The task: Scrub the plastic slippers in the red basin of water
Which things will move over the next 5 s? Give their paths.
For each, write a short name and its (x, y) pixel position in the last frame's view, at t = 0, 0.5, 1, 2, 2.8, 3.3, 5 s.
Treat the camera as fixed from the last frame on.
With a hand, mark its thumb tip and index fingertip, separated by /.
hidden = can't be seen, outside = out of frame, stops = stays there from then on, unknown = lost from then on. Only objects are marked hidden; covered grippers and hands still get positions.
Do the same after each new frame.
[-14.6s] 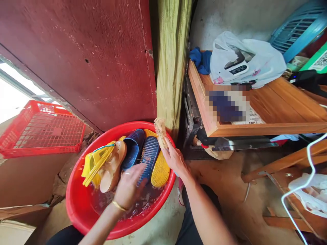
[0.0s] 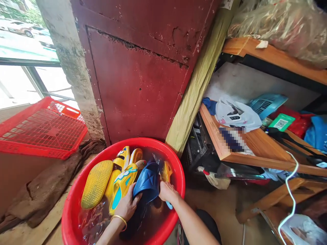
scrub brush with blue handle: (166, 189) (169, 171) (156, 170) (168, 164) (157, 168) (159, 182) (172, 171)
blue plastic slipper: (143, 194) (139, 195) (141, 193) (131, 197) (128, 189) (128, 182) (112, 179)
left hand: (139, 193)/(138, 185) (136, 198)/(139, 187) (132, 196)/(133, 186) (131, 191)/(134, 186) (124, 192)/(123, 182) (127, 182)/(125, 177) (129, 181)/(127, 173)
right hand: (160, 194)/(158, 188) (171, 182)/(168, 170) (159, 185)/(154, 174) (171, 179)/(167, 168) (169, 187)/(162, 177) (167, 202)/(159, 192) (176, 184)/(172, 174)

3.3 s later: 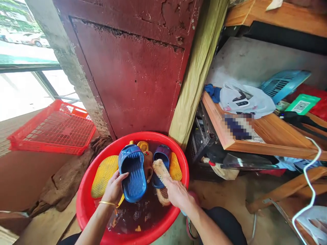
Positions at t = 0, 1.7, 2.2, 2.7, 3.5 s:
scrub brush with blue handle: (162, 173) (175, 162) (171, 164) (172, 175) (161, 200)
blue plastic slipper: (133, 173) (118, 170) stops
blue plastic slipper: (160, 161) (160, 161) (166, 162) (169, 170) (159, 199)
left hand: (131, 173)/(129, 168) (132, 172)/(129, 164) (160, 176)/(154, 174) (157, 174)/(151, 171) (152, 199)/(148, 197)
right hand: (171, 191)/(163, 182) (179, 174)/(175, 165) (175, 179)/(174, 162) (177, 193)/(171, 184) (157, 237)/(165, 204)

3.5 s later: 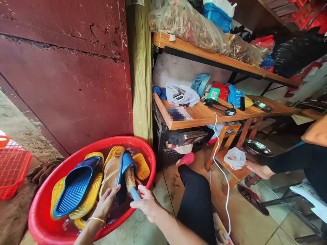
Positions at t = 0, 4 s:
scrub brush with blue handle: (131, 183) (129, 163)
blue plastic slipper: (123, 177) (117, 166)
left hand: (122, 185)/(119, 188) (122, 181)/(123, 176)
right hand: (130, 208)/(135, 186) (138, 181)/(134, 172)

